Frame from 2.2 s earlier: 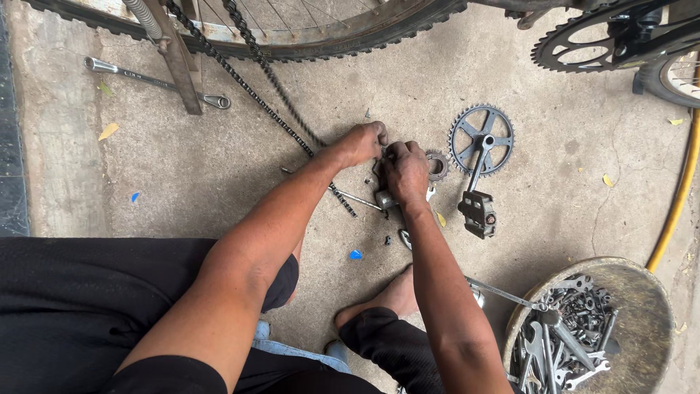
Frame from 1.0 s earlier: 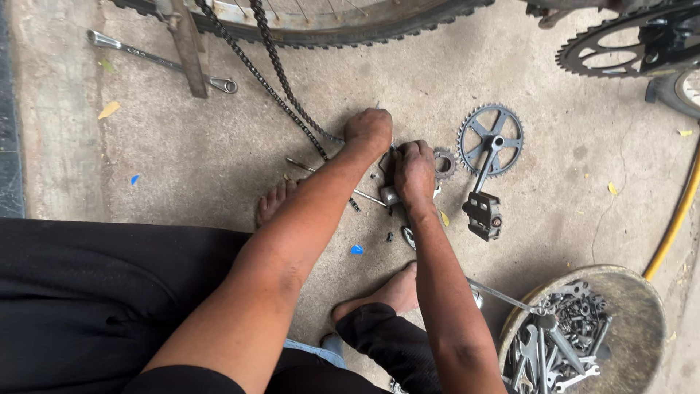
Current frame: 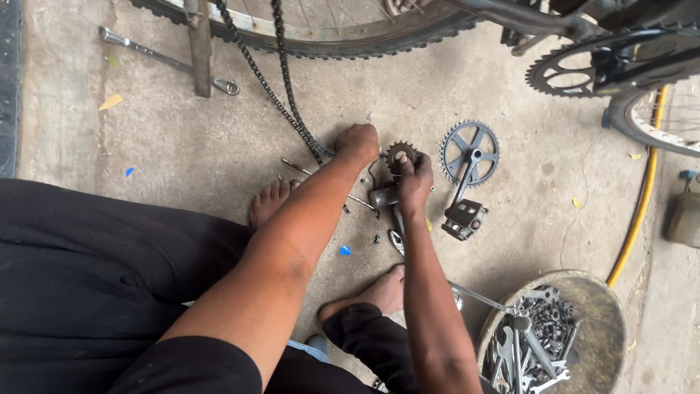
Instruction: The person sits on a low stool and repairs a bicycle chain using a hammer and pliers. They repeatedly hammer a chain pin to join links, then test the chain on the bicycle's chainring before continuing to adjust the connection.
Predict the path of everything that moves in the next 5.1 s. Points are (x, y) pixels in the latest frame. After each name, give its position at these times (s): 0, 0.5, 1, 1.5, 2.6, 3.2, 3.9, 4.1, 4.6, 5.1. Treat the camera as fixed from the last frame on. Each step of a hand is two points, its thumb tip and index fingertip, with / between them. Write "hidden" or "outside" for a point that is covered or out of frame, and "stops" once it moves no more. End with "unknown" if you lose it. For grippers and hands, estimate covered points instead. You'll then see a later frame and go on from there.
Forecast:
small rusty freewheel sprocket: (401, 158) (400, 156) (399, 155) (402, 152) (393, 158) (403, 157) (390, 150) (388, 150) (391, 155) (384, 146)
steel-headed hammer: (395, 212) (395, 212) (395, 212) (395, 212) (395, 212) (395, 212) (395, 212) (397, 212) (400, 213) (419, 178)
black bicycle chain: (301, 124) (306, 127) (308, 129) (306, 129) (318, 122) stops
left hand: (370, 144)/(368, 140) (371, 147)/(367, 142) (381, 152)/(386, 138) (390, 151)/(399, 141) (368, 159)/(377, 145) (366, 155)/(371, 149) (376, 152)/(380, 136) (378, 151)/(386, 135) (387, 153)/(386, 135) (376, 150)/(383, 136)
right hand: (408, 158)/(409, 154) (402, 158)/(404, 158) (402, 159)/(405, 156) (400, 159)/(418, 148) (398, 160)/(401, 156) (405, 154)/(406, 149) (394, 156)/(397, 156) (390, 155)/(396, 152) (394, 220)/(413, 219) (406, 184)/(422, 183)

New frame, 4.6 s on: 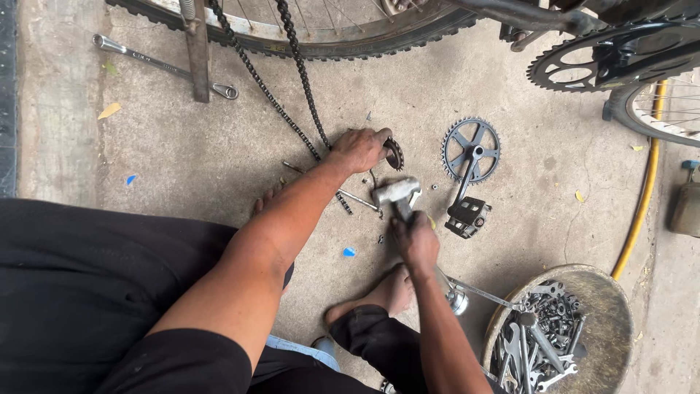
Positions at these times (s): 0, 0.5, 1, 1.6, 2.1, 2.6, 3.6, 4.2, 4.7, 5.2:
small rusty freewheel sprocket: (393, 154) (386, 145) (387, 154) (406, 157) (422, 160) (422, 160) (422, 160) (414, 159) (393, 160) (388, 160)
steel-headed hammer: (406, 213) (417, 177) (430, 201) stops
black bicycle chain: (317, 123) (314, 122) (313, 122) (306, 126) (290, 126) (291, 125) (297, 125) (295, 129) (302, 130) (306, 135)
left hand: (388, 152)/(386, 134) (377, 149)/(383, 135) (382, 151)/(381, 129) (363, 159)/(363, 149) (353, 157)/(351, 152) (354, 159)/(348, 144) (354, 160)/(353, 154) (354, 154)/(356, 148) (355, 156)/(355, 152) (358, 158)/(355, 152)
right hand: (397, 219)/(416, 218) (408, 183)/(425, 181) (391, 175)/(404, 159) (397, 139)/(397, 124) (388, 137)/(393, 127) (373, 167)/(377, 152) (368, 168)/(374, 163) (398, 177)/(409, 157) (405, 157)/(405, 158) (398, 157)/(399, 160)

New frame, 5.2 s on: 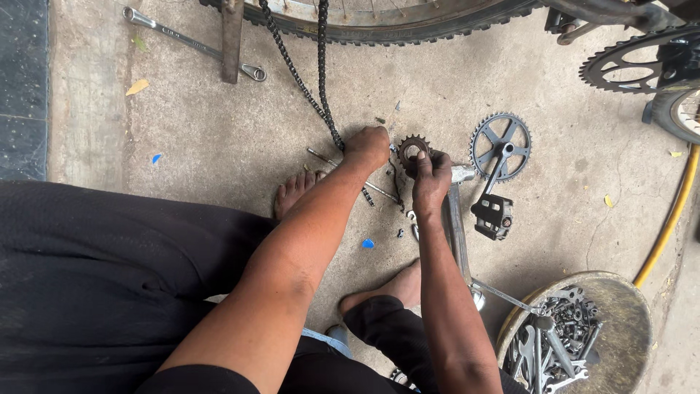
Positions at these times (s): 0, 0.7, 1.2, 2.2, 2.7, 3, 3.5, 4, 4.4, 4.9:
small rusty freewheel sprocket: (413, 152) (408, 150) (407, 147) (399, 143) (393, 145) (414, 167) (423, 167) stops
steel-headed hammer: (455, 205) (455, 205) (455, 205) (432, 174) (453, 198) stops
black bicycle chain: (329, 121) (330, 121) (330, 121) (323, 117) (321, 114) (315, 109) (312, 105) (322, 106) (318, 104) (303, 92)
left hand: (381, 148)/(378, 142) (383, 149)/(379, 142) (399, 147)/(394, 132) (393, 146)/(392, 129) (390, 143)/(387, 132) (400, 131)/(390, 134) (381, 151)/(378, 144) (378, 142)/(372, 135) (374, 133)/(366, 130) (375, 117)/(367, 119)
right hand: (424, 150)/(424, 153) (412, 149)/(418, 157) (405, 148)/(414, 155) (438, 179)/(448, 187) (394, 152)/(408, 139) (424, 160)/(433, 149) (387, 159)/(389, 152) (389, 167)/(390, 151) (386, 157)/(397, 147) (379, 143)/(383, 138)

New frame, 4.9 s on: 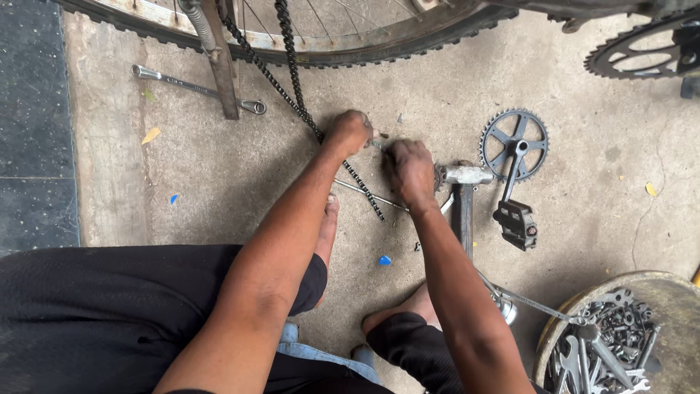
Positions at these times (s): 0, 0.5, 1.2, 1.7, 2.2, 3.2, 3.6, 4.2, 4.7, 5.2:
small rusty freewheel sprocket: (436, 175) hidden hidden (421, 178) (422, 178) (418, 153) (414, 151) (408, 149) (412, 151) (404, 145)
black bicycle chain: (305, 116) (330, 131) (317, 131) (316, 125) (316, 125) (323, 134) stops
left hand: (380, 130)/(372, 133) (394, 161)/(390, 146) (386, 147)/(378, 145) (385, 148)/(371, 144) (381, 148)/(369, 144) (384, 150)/(377, 145) (383, 149)/(378, 144) (395, 156)/(398, 137) (396, 153)/(400, 140) (405, 150)/(405, 127)
right hand: (385, 156)/(390, 151) (409, 159)/(412, 153) (394, 162)/(402, 158) (426, 176)/(432, 171) (418, 197)/(426, 176) (423, 146)/(422, 142) (417, 152)/(420, 151) (410, 146)/(416, 148) (416, 147)/(419, 148) (403, 150)/(413, 152)

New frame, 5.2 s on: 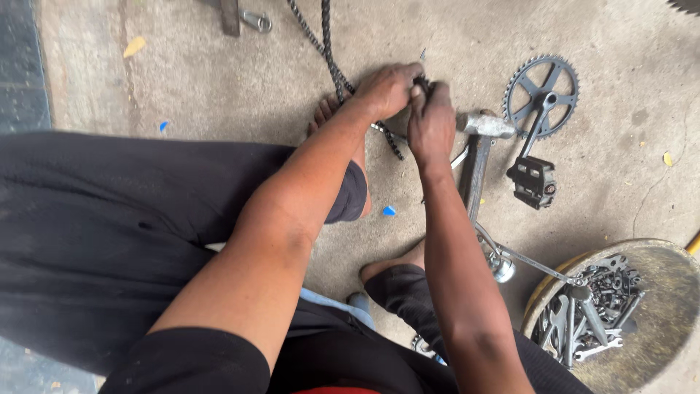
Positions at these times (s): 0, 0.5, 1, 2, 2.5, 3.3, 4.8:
small rusty freewheel sprocket: (422, 85) (424, 100) (406, 102) (428, 115) hidden hidden (429, 117)
steel-headed hammer: (477, 156) (482, 148) (434, 151) (487, 155) stops
black bicycle chain: (331, 66) (320, 54) (306, 57) (312, 54) (298, 37) (304, 37) (313, 48)
left hand: (421, 93)/(423, 67) (420, 100)/(421, 78) (397, 90)/(417, 78) (389, 106)/(389, 94) (384, 108)/(382, 98) (384, 104)/(386, 96) (391, 77)/(386, 74)
right hand: (421, 91)/(430, 95) (467, 155)/(479, 155) (430, 146)/(442, 154) (434, 122)/(449, 98) (406, 111)/(410, 100) (406, 120)/(415, 97) (418, 136)/(432, 119)

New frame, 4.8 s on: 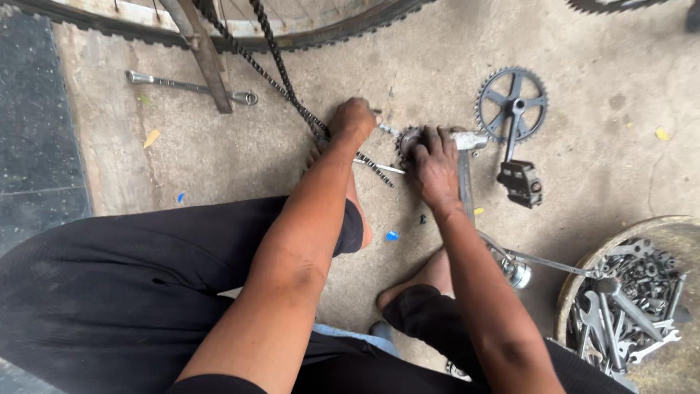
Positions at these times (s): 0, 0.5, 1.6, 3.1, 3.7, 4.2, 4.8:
small rusty freewheel sprocket: (411, 143) (409, 128) (426, 114) (401, 123) (398, 125) (404, 174) (404, 174)
black bicycle chain: (299, 107) (305, 109) (315, 114) (319, 117) (331, 115) (324, 112) (315, 136)
left hand: (371, 117)/(367, 114) (369, 118)/(368, 116) (373, 119)/(369, 116) (382, 125)/(379, 110) (400, 134)/(404, 107) (382, 110)/(382, 93) outside
right hand: (406, 163)/(415, 145) (427, 130)/(431, 124) (445, 108)/(427, 107) (405, 131)/(414, 132) (402, 137)/(406, 138) (415, 146)/(425, 124) outside

